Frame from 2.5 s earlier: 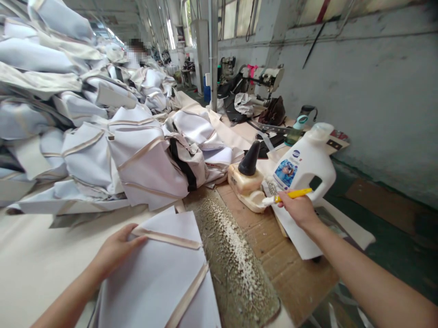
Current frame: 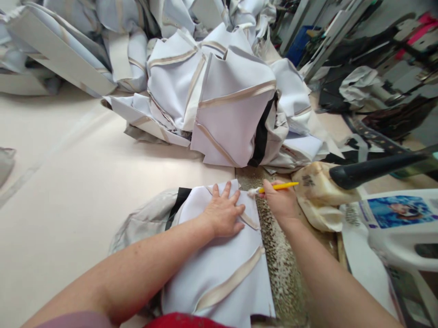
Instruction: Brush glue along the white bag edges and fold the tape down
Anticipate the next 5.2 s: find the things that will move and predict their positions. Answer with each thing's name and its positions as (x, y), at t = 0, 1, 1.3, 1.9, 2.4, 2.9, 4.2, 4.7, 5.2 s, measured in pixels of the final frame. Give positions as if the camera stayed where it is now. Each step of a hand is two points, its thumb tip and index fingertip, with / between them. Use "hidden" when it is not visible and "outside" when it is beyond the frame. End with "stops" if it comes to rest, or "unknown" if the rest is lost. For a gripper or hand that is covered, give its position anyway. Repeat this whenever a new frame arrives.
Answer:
yellow-handled glue brush: (274, 188) (299, 232) (300, 239) (295, 237) (290, 240) outside outside outside outside
white bag with beige tape and grey lining: (209, 255) (207, 255) (207, 254) (208, 254) (209, 254) (208, 246) (213, 261) (223, 240) (225, 252)
left hand: (245, 227)/(246, 209) (245, 227)/(246, 209) (245, 227)/(246, 209) (246, 227)/(246, 209) (246, 227)/(246, 209) (246, 227)/(246, 209) (241, 257)/(249, 242) (240, 196)/(229, 182) outside
right hand: (262, 180)/(264, 189) (278, 222)/(280, 230) (280, 228)/(280, 237) (281, 225)/(280, 236) (280, 231)/(279, 244) (310, 308)/outside outside (363, 317)/(346, 296) (410, 301)/(396, 303)

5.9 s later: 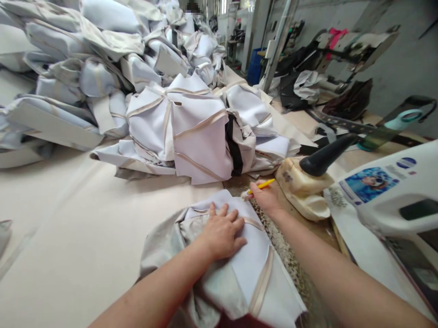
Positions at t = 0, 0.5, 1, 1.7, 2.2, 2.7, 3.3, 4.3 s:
yellow-handled glue brush: (260, 187) (265, 192) (274, 211) (283, 225) (308, 247) (302, 245) (313, 271) outside
white bag with beige tape and grey lining: (222, 264) (222, 261) (220, 266) (221, 270) (222, 265) (219, 265) (218, 261) (216, 251)
left hand: (248, 243)/(247, 222) (252, 239)/(247, 225) (250, 239)/(247, 225) (249, 240)/(248, 225) (249, 240)/(248, 224) (249, 239)/(249, 224) (248, 240)/(248, 224) outside/(278, 318)
right hand: (250, 184)/(252, 192) (257, 191)/(260, 201) (263, 210)/(267, 221) (273, 221)/(277, 231) (288, 238)/(293, 253) (287, 239)/(290, 252) (294, 258)/(298, 278) (328, 326)/outside

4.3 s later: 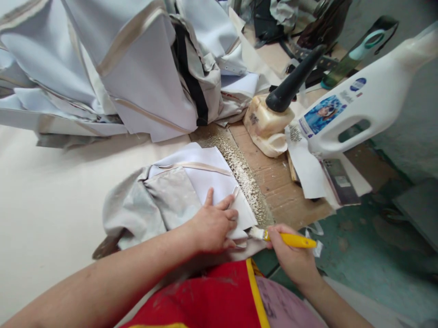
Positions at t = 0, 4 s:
yellow-handled glue brush: (284, 239) (303, 136)
white bag with beige tape and grey lining: (140, 62) (145, 196)
left hand: (237, 249)/(237, 232) (178, 167)/(178, 184)
right hand: (271, 226)/(271, 242) (292, 135)/(290, 140)

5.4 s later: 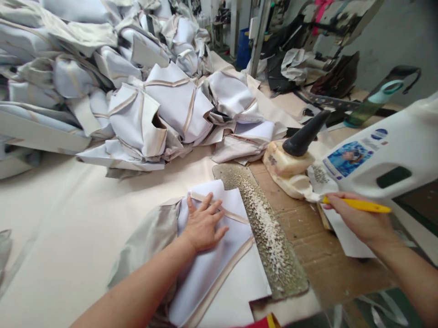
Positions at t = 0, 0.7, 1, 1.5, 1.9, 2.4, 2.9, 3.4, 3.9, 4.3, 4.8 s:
yellow-handled glue brush: (352, 203) (248, 184) (256, 219) (257, 218) (268, 235) (285, 266) (313, 315) (283, 263) (283, 247) (271, 231) (255, 209)
white bag with beige tape and grey lining: (202, 264) (198, 258) (195, 259) (196, 261) (195, 259) (195, 253) (197, 253) (203, 256) (204, 257) (203, 260) (201, 255)
left hand: (229, 228)/(227, 214) (225, 227)/(223, 215) (224, 227)/(223, 215) (223, 226)/(222, 214) (224, 226)/(223, 215) (224, 225)/(224, 215) (223, 221)/(222, 210) (207, 199)/(201, 184) (207, 197)/(199, 184) (206, 195)/(200, 185) (199, 198)/(200, 192)
right hand: (325, 195)/(324, 198) (238, 185)/(240, 193) (243, 216)/(250, 227) (244, 212)/(250, 222) (252, 226)/(260, 238) (265, 256)/(273, 271) (280, 297)/(286, 315) (272, 256)/(272, 264) (264, 239)/(264, 245) (258, 226)/(257, 231) (247, 203)/(245, 208)

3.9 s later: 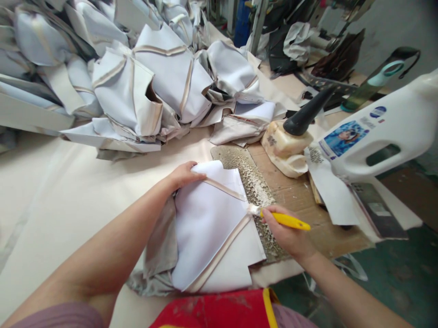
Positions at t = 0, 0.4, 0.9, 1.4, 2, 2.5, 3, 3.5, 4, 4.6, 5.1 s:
yellow-handled glue brush: (279, 218) (269, 205) (253, 186) (337, 176) (320, 183) (260, 148) (259, 149) (279, 173) (277, 170) (278, 174) (283, 185)
white bag with beige tape and grey lining: (204, 232) (203, 235) (202, 230) (206, 136) (223, 210) (220, 209) stops
left hand: (206, 177)/(197, 166) (205, 175)/(197, 166) (199, 178)/(199, 172) (186, 92)/(178, 71) (258, 235)/(254, 218) (245, 195)/(242, 180) stops
right hand: (262, 212)/(262, 218) (256, 201)/(255, 206) (246, 181)/(244, 186) (320, 165)/(314, 167) (303, 176)/(298, 181) (254, 147)/(251, 155) (255, 149)/(253, 157) (267, 171)/(267, 177) (267, 169)/(266, 176) (267, 170)/(267, 180) (273, 181)/(274, 190)

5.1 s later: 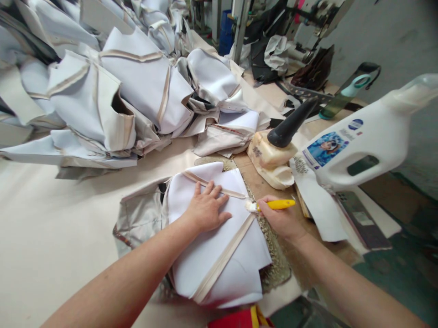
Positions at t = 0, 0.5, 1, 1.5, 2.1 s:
yellow-handled glue brush: (272, 205) (282, 217) (283, 213) (269, 192) (289, 223)
right hand: (261, 200)/(263, 210) (267, 212)/(268, 222) (266, 206)/(263, 211) (258, 189)/(258, 197) (275, 220)/(274, 230)

